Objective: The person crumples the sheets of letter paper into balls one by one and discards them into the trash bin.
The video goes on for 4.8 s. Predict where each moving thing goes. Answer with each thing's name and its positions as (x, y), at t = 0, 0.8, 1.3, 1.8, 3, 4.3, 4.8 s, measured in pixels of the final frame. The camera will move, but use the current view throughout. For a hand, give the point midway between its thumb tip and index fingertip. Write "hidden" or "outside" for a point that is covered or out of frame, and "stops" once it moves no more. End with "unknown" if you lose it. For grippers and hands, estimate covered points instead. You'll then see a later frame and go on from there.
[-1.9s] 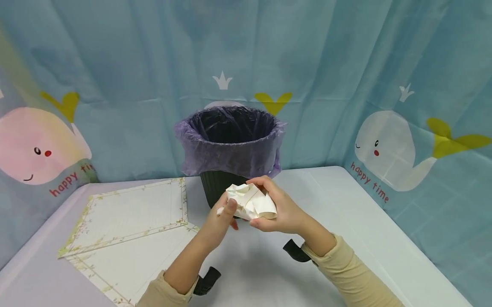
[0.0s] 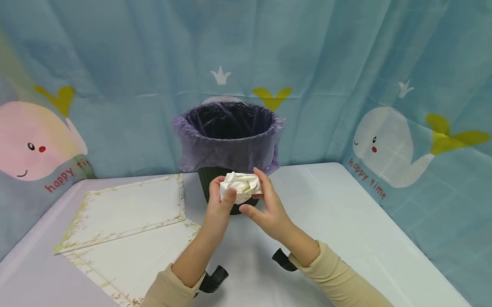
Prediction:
floral-bordered letter paper: (240, 187) (245, 201) (246, 203) (246, 203) (247, 199) (242, 206) (242, 200)
left hand: (226, 181) (234, 204) (235, 207) (234, 205) (238, 202) (231, 209) (236, 204)
right hand: (244, 185) (242, 200) (246, 198) (243, 201) (246, 192) (240, 207) (240, 195)

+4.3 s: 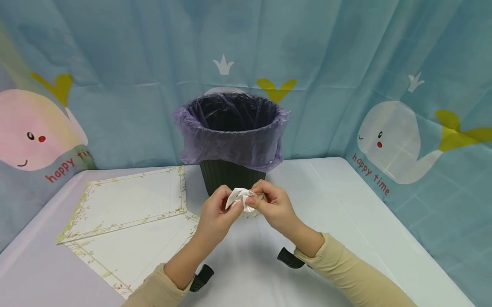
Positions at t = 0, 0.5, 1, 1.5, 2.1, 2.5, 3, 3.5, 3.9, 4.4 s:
right hand: (242, 202) (242, 190) (245, 207) (243, 208) (243, 191) (242, 206) (243, 205) (245, 209) (239, 201) (247, 209)

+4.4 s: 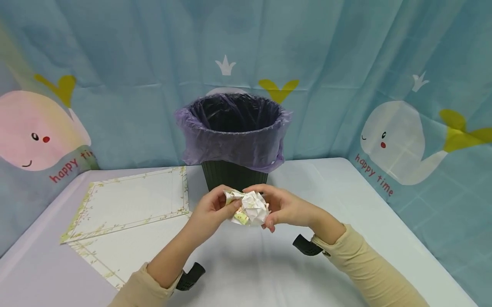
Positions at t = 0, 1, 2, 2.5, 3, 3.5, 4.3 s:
floral-bordered letter paper: (248, 207) (247, 208) (247, 196) (245, 203) (257, 196) (262, 197) (280, 148)
left hand: (235, 204) (240, 211) (236, 204) (237, 203) (219, 179) (174, 105) (180, 111)
right hand: (249, 210) (249, 210) (242, 199) (243, 211) (254, 202) (259, 200) (280, 149)

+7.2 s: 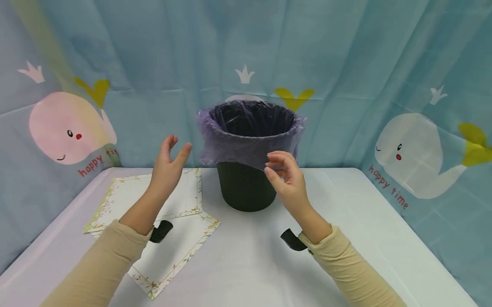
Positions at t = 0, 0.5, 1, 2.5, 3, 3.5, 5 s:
floral-bordered letter paper: (141, 194) (141, 194) (141, 194) (152, 193) (141, 189) (155, 187) (256, 193)
left hand: (172, 137) (144, 175) (117, 197) (122, 210) (105, 180) (116, 176) (207, 192)
right hand: (263, 165) (214, 190) (188, 193) (178, 203) (166, 186) (165, 203) (231, 204)

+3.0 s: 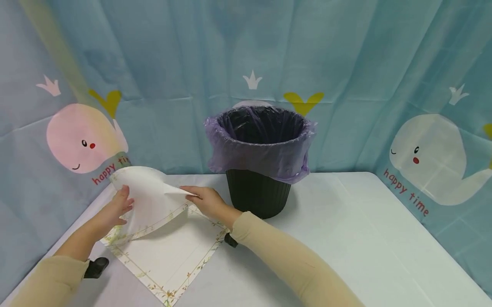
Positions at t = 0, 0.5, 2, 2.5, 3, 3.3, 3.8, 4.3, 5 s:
floral-bordered letter paper: (149, 201) (159, 209) (264, 219) (264, 212) (260, 221) (261, 212) (264, 213) (243, 202) (258, 216)
left hand: (117, 188) (126, 185) (216, 201) (224, 203) (230, 204) (229, 201) (237, 191) unknown
right hand: (176, 194) (174, 211) (240, 213) (249, 205) (247, 212) (247, 209) (248, 210) (254, 192) (246, 206)

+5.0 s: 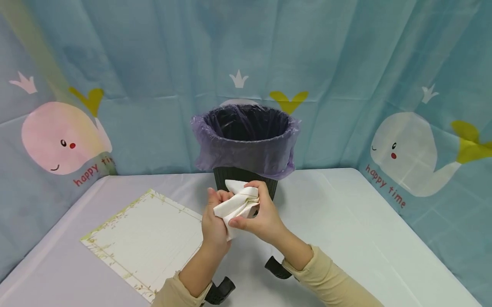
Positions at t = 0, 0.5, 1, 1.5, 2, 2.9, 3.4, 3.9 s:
floral-bordered letter paper: (238, 205) (235, 215) (232, 209) (236, 206) (243, 203) (237, 193) (244, 198) (243, 204)
left hand: (213, 196) (218, 199) (217, 194) (219, 190) (230, 188) (225, 182) (227, 191) (230, 206)
right hand: (233, 202) (229, 218) (225, 211) (231, 196) (236, 193) (241, 183) (240, 198) (241, 204)

